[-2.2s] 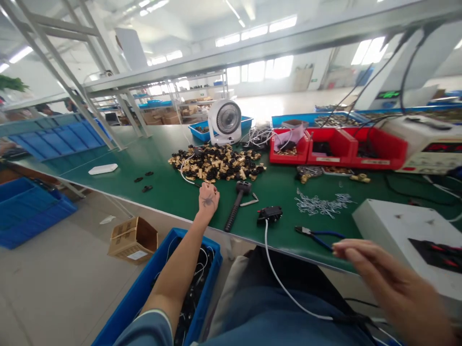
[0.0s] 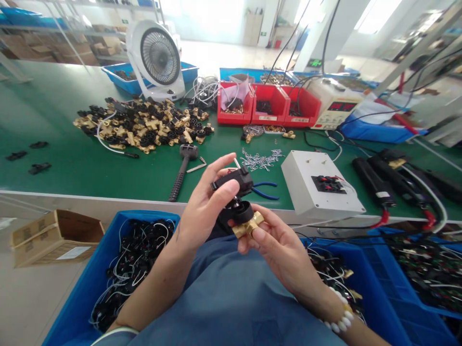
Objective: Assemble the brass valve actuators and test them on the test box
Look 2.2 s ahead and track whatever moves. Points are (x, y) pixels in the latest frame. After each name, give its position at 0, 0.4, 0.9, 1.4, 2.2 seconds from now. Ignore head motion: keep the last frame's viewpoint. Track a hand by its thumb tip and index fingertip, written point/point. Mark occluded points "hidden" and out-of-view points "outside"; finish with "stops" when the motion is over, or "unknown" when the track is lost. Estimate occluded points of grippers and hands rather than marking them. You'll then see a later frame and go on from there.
black actuator with grey cable: (234, 184) (252, 195) (262, 186) (254, 195) (223, 182)
brass valve with black collar: (245, 221) (255, 229) (265, 217) (263, 220) (230, 193)
left hand: (233, 177)/(232, 157) (251, 196)/(254, 160) (270, 230)/(252, 171) (266, 228)/(247, 191) (233, 198)/(218, 178)
right hand: (254, 228)/(245, 206) (259, 231)/(251, 210) (277, 210)/(258, 199) (279, 185)/(257, 186) (253, 169)/(253, 169)

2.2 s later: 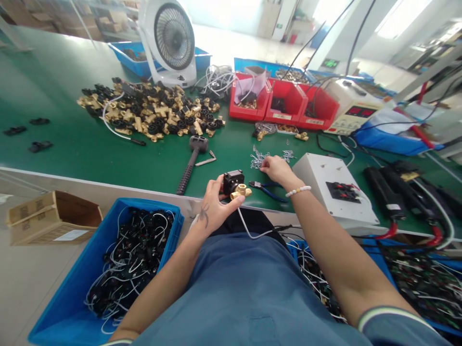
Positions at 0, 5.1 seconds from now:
black actuator with grey cable: (233, 180) (283, 209)
brass valve with black collar: (240, 192) (297, 246)
small metal retaining clip: (261, 167) (265, 184)
left hand: (244, 197)/(229, 175) (302, 251)/(279, 191)
right hand: (263, 169)/(262, 169) (262, 177)/(267, 183)

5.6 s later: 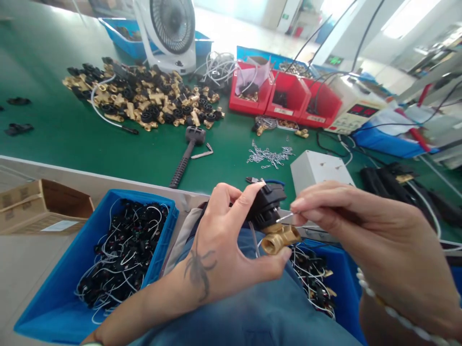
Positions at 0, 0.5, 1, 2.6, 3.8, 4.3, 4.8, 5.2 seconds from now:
black actuator with grey cable: (266, 199) (268, 204) (255, 202) (242, 180) stops
brass valve with black collar: (279, 236) (283, 242) (267, 230) (246, 197) stops
blue-handled pliers: (263, 182) (263, 182) (263, 182) (299, 170) (294, 173) (277, 177) (271, 183) (266, 188)
small metal retaining clip: (284, 217) (275, 215) (260, 210) (245, 184) stops
left hand: (281, 245)/(265, 186) (283, 248)/(274, 188) (270, 237)/(263, 188) (249, 204)/(242, 171) stops
right hand: (301, 204)/(295, 208) (296, 203)/(285, 211) (274, 200)/(264, 208) (285, 174)/(277, 166) (294, 166)/(294, 152) (283, 179)/(278, 171) unknown

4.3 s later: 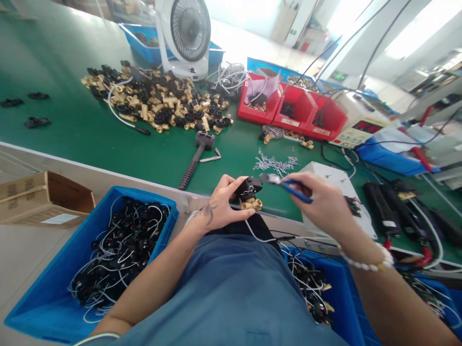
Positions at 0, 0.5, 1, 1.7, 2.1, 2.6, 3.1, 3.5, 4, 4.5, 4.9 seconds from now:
blue-handled pliers: (285, 185) (279, 191) (273, 196) (274, 196) (290, 185) (276, 184) (264, 196) (291, 189) (284, 186) (362, 167) (316, 192)
left hand: (254, 211)/(253, 179) (255, 211)/(253, 178) (255, 212)/(254, 179) (255, 211)/(254, 178) (256, 210)/(253, 177) (256, 210)/(253, 177) (257, 211)/(254, 178) (257, 208)/(246, 194) stops

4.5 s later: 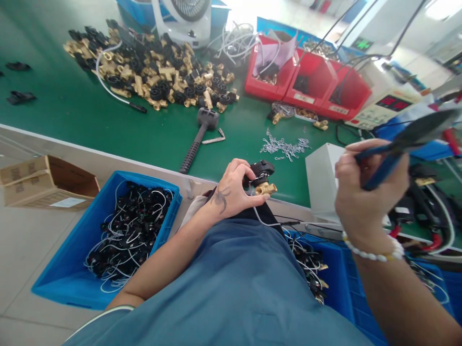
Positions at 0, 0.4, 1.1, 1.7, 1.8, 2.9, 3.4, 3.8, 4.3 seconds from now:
black actuator with grey cable: (261, 171) (261, 172) (263, 172) (262, 171) (262, 172) (264, 173) (264, 173) (264, 173) (282, 178)
brass valve with black collar: (265, 188) (266, 190) (267, 190) (267, 189) (266, 190) (267, 192) (266, 192) (267, 190) (285, 207)
blue-handled pliers: (396, 147) (333, 176) (337, 175) (347, 163) (331, 175) (285, 182) (287, 182) (297, 176) hidden
left hand: (265, 196)/(253, 181) (265, 197)/(254, 183) (265, 198)/(253, 184) (265, 197)/(252, 184) (265, 197)/(252, 183) (265, 198)/(253, 184) (265, 198)/(252, 185) (265, 197)/(253, 183) (289, 212)/(283, 190)
right hand: (336, 159)/(327, 151) (320, 168)/(311, 166) (320, 169)/(311, 163) (326, 168)/(321, 159) (316, 174)/(308, 167) (306, 181)/(295, 177) (301, 183)/(291, 179) (288, 181)/(286, 175) (301, 180)/(288, 158)

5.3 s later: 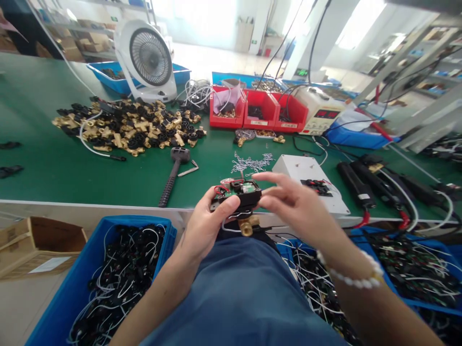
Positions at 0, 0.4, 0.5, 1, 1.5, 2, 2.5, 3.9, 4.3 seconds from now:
black actuator with grey cable: (239, 193) (245, 199) (248, 201) (250, 210) (257, 223) (257, 225) (257, 224) (256, 209) (252, 206)
brass valve with black collar: (248, 224) (250, 234) (252, 238) (256, 246) (259, 265) (260, 266) (261, 265) (264, 248) (254, 245)
small metal retaining clip: hidden (244, 217) (245, 220) (249, 231) hidden hidden hidden (255, 231) (248, 226)
left hand: (240, 192)/(238, 185) (236, 187)/(245, 192) (237, 190)/(247, 193) (242, 201)/(245, 195) (265, 232)/(253, 204) (274, 239)/(252, 205) (265, 225)/(259, 205) (243, 201)/(252, 195) (239, 200)/(245, 192)
right hand: (261, 185)/(258, 169) (294, 162)/(296, 161) (293, 161)/(295, 162) (297, 156)/(298, 160) (299, 157)/(297, 161) (300, 156)/(297, 161) (299, 156)/(298, 161) (300, 156)/(298, 163) (300, 150)/(298, 164)

